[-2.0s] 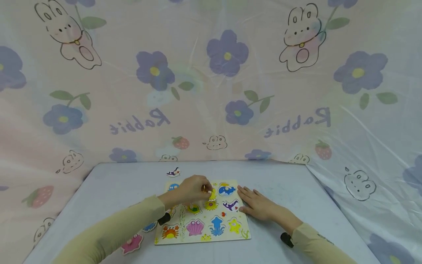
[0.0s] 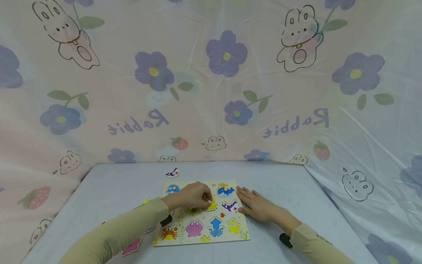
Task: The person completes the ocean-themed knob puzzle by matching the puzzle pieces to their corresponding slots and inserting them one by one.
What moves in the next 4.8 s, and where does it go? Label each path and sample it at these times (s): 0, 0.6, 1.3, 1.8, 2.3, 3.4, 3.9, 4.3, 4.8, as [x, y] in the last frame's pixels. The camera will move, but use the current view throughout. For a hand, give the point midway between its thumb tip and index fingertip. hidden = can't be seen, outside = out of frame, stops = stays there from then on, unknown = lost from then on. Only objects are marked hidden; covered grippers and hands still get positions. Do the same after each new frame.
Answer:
purple shark puzzle piece: [172, 173] [172, 173] [172, 173] [173, 173] [175, 173] [176, 171] [191, 177] [203, 187] [220, 200]
left hand: [212, 206] [213, 206] [205, 187] [183, 171] [177, 173] [179, 173] [194, 180] [207, 190] [224, 204]

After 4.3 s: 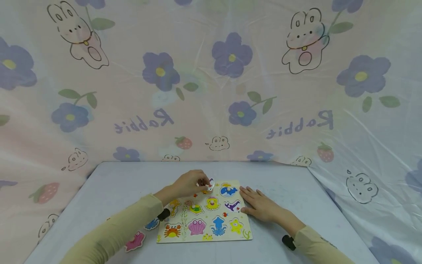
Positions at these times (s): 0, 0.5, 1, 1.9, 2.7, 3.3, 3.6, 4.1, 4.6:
purple shark puzzle piece: [207, 186] [223, 199] [234, 206] stops
left hand: [210, 189] [227, 203] [237, 207] [238, 211] [237, 209] [218, 197] [201, 194] [168, 191] [152, 204]

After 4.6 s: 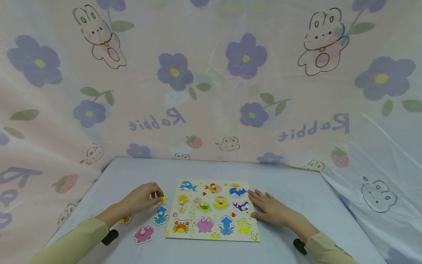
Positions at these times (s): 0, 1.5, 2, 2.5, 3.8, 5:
orange crab puzzle piece: [125, 219] [124, 218] [124, 219] [125, 212] [177, 219] [181, 226]
left hand: [163, 201] [123, 219] [123, 219] [124, 213] [178, 221] [182, 229]

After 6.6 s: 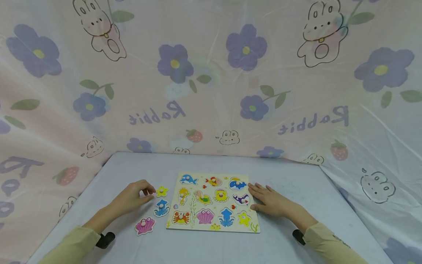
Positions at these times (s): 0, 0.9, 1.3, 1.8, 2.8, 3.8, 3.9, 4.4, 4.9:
pink shell puzzle piece: [144, 226] [145, 226] [146, 226] [149, 221] [191, 212] [206, 217] stops
left hand: [155, 197] [146, 225] [146, 226] [150, 221] [193, 214] [208, 220] [208, 220] [208, 220] [198, 203]

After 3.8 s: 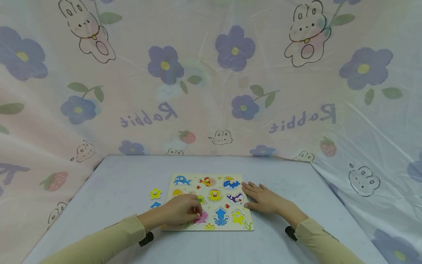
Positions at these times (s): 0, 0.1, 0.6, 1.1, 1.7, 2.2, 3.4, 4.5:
blue squid puzzle piece: [156, 206] [156, 206] [156, 206] [156, 206] [156, 206] [156, 206] [156, 210] [186, 208]
left hand: [202, 219] [202, 219] [202, 220] [192, 203] [162, 204] [153, 210] [157, 211] [188, 208]

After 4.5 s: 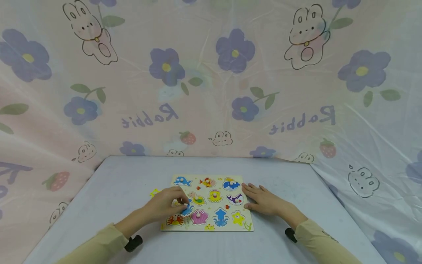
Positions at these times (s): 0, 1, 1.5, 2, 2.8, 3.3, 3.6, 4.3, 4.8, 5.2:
blue squid puzzle piece: [186, 208] [218, 218] stops
left hand: [188, 209] [220, 219] [224, 219] [225, 219] [213, 204] [185, 192] [167, 192] [156, 196] [157, 196] [160, 194]

